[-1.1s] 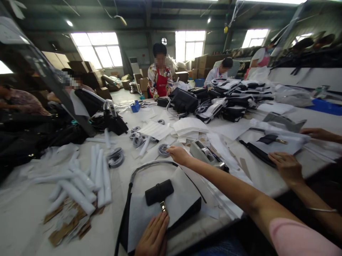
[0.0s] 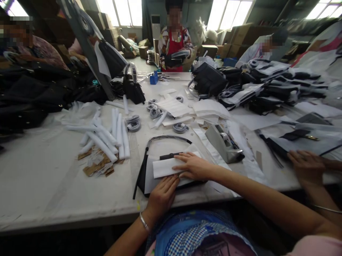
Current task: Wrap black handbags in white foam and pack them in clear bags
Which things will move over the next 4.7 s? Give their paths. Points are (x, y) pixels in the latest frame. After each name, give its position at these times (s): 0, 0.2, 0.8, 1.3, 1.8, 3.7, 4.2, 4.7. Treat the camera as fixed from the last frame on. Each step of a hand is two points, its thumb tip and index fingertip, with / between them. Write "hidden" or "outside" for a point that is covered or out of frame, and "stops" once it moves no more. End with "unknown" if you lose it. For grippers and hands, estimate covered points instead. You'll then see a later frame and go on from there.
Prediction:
flat white foam pad: (174, 165) (173, 165) (175, 172) (174, 172) (175, 174) (178, 169) hidden hidden
white foam tube: (160, 120) (160, 120) (160, 120) (160, 120) (160, 120) (172, 117) (160, 119) (201, 194)
left hand: (172, 190)/(180, 179) (172, 190)/(180, 179) (172, 191)/(179, 180) (173, 192)/(180, 182) (186, 185)/(183, 166) (177, 176)/(185, 169) unknown
right hand: (180, 177)/(172, 169) (181, 172)/(172, 165) (186, 180)/(172, 175) (182, 181)/(171, 176) (181, 179)/(175, 174) (171, 102)/(170, 100) (168, 133)/(168, 125) (235, 188)/(228, 180)

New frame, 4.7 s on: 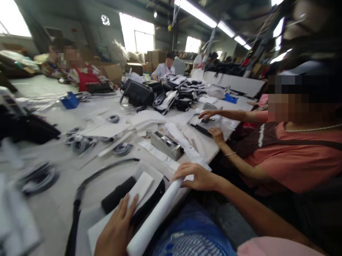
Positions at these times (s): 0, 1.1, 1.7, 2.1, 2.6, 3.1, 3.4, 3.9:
black handbag with foam sheet: hidden (123, 210) (125, 210) (125, 208) (125, 209) (124, 210) (124, 210) (116, 216)
flat white foam pad: hidden (125, 209) (126, 208) (126, 209) (127, 208) (126, 209) (126, 209) (111, 219)
right hand: (178, 188)/(171, 184) (155, 218)/(144, 220) (165, 198)/(159, 199) (156, 193)/(144, 193) (157, 192)/(146, 193) (174, 194)/(171, 184) (165, 196)/(159, 186) (158, 201)/(156, 186)

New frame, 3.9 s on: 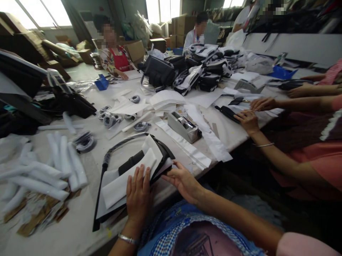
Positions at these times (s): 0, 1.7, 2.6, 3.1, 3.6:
black handbag with foam sheet: (134, 178) hidden (124, 171) (124, 175) (124, 175)
flat white foam pad: (130, 179) hidden (119, 176) stops
brown cardboard strip: (215, 130) (212, 121) hidden hidden hidden
thin white wrapping strip: hidden (204, 125) (205, 139) hidden hidden
right hand: (168, 174)/(168, 162) (215, 132)/(212, 133) (195, 151)/(195, 152) (212, 174)/(177, 176) unknown

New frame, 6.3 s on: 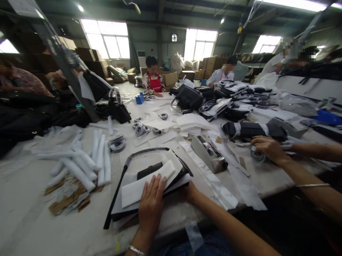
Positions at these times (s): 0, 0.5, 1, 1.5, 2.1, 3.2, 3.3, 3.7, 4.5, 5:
flat white foam pad: (149, 184) (156, 188) (157, 191) (156, 191) (153, 189) (156, 188) stops
thin white wrapping strip: hidden (175, 162) (170, 158) (166, 153) (175, 175) (177, 180) (177, 180) (178, 183) stops
left hand: (160, 192)/(165, 177) (166, 197)/(175, 185) (170, 202)/(176, 190) (166, 201)/(176, 189) (165, 196)/(174, 183) (178, 199)/(179, 185) stops

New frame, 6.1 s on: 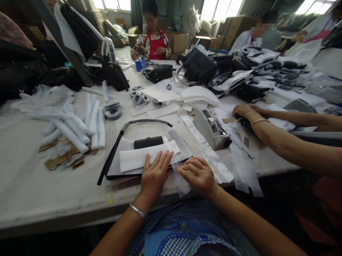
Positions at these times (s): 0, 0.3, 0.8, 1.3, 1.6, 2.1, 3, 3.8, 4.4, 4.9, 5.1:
left hand: (172, 168)/(173, 153) (172, 170)/(174, 154) (174, 165)/(175, 155) (172, 166)/(175, 156) (172, 167)/(176, 157) (171, 169)/(175, 162) (169, 166)/(173, 159) stops
right hand: (182, 170)/(175, 170) (181, 170)/(173, 168) (188, 176)/(179, 172) (186, 187)/(178, 187) (190, 196)/(181, 197) (179, 157)/(174, 158) (168, 151)/(169, 149) (210, 122)/(214, 127) (240, 140)/(238, 146) (232, 143)/(233, 149) (238, 146)/(237, 150)

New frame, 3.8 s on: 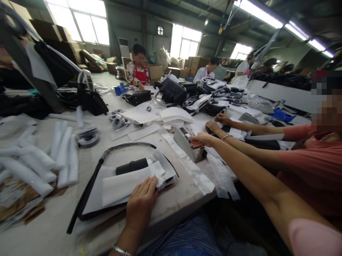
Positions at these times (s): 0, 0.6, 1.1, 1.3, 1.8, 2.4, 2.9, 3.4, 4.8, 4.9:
piece of clear tape: hidden (211, 156) (208, 156) (211, 158) (185, 172) (157, 174) (160, 173) (156, 173) stops
right hand: (187, 138)/(191, 142) (211, 151)/(211, 157) (207, 154)/(209, 159) (212, 156)/(213, 160) (187, 173)/(188, 171) (160, 179)/(164, 173) (167, 181)/(171, 175) (160, 177)/(163, 172) (155, 177)/(157, 169) (156, 177)/(157, 169)

